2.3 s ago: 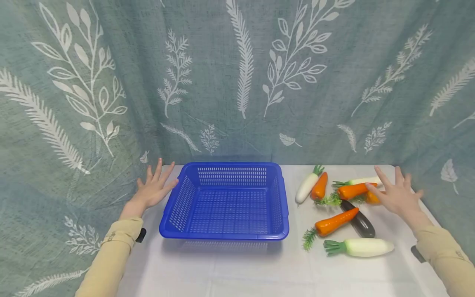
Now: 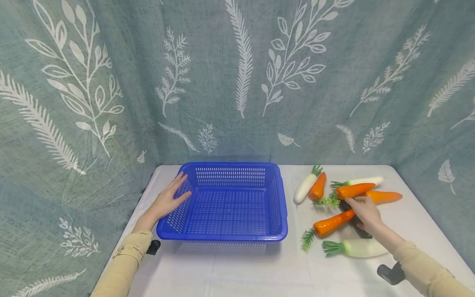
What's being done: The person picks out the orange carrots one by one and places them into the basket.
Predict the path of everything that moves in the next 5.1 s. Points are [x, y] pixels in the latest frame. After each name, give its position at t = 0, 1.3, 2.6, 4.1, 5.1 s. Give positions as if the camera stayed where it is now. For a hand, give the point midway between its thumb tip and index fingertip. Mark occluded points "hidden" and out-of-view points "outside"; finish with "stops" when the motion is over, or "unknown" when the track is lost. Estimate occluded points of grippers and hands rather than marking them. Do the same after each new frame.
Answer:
orange carrot with green leaves: [334, 223] [330, 222] [323, 222] [319, 209] [318, 199]
right hand: [340, 196] [318, 209] [311, 211] [306, 199] [306, 186]

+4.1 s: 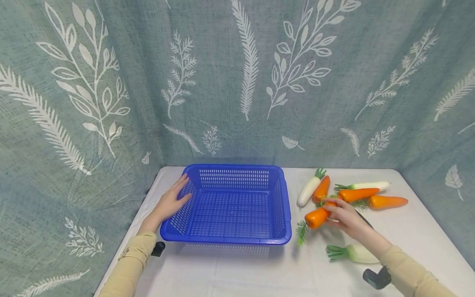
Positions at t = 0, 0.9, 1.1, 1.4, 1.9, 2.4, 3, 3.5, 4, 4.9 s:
orange carrot with green leaves: [324, 213] [323, 203] [321, 201] [316, 200] [307, 197] [294, 196] [279, 196] [267, 197] [257, 198] [239, 203]
right hand: [310, 202] [310, 190] [309, 188] [305, 187] [296, 184] [285, 184] [271, 184] [261, 186] [248, 188] [230, 194]

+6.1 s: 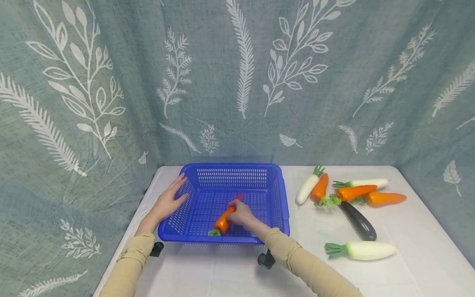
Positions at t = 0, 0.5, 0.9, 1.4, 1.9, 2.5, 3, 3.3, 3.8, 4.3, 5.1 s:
orange carrot with green leaves: [228, 216] [223, 215] [218, 214] [213, 212] stops
right hand: [219, 210] [215, 216] [209, 218] [207, 218] [206, 213] [206, 212] [206, 211] [207, 209] [209, 206] [214, 204] [223, 205]

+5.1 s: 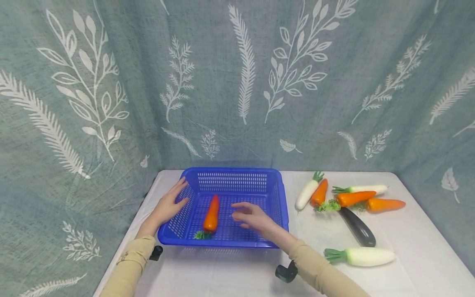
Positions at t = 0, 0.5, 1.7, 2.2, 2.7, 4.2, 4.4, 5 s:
right hand: [223, 208] [232, 209] [251, 200] [263, 192] [279, 189] [334, 184] [339, 184] [349, 191]

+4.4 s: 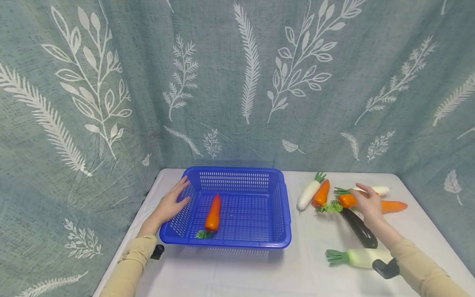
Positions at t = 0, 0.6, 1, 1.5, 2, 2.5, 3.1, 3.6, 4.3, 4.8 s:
right hand: [342, 185] [351, 192] [347, 192] [343, 191] [338, 192] [338, 192] [338, 192] [338, 193] [332, 192] [334, 190]

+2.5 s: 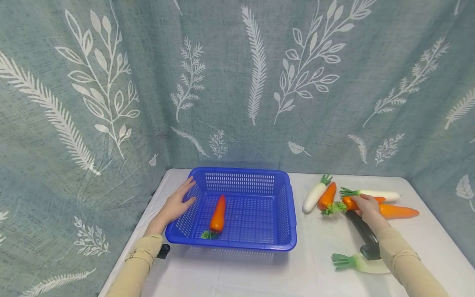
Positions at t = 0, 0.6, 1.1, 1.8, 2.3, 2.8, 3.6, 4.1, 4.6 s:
orange carrot with green leaves: [362, 202] [361, 202] [361, 202] [356, 202] [357, 200] [358, 199] [358, 194] [355, 191] [350, 189]
right hand: [345, 195] [345, 195] [345, 196] [339, 195] [340, 192] [340, 190] [340, 186] [336, 183] [331, 181]

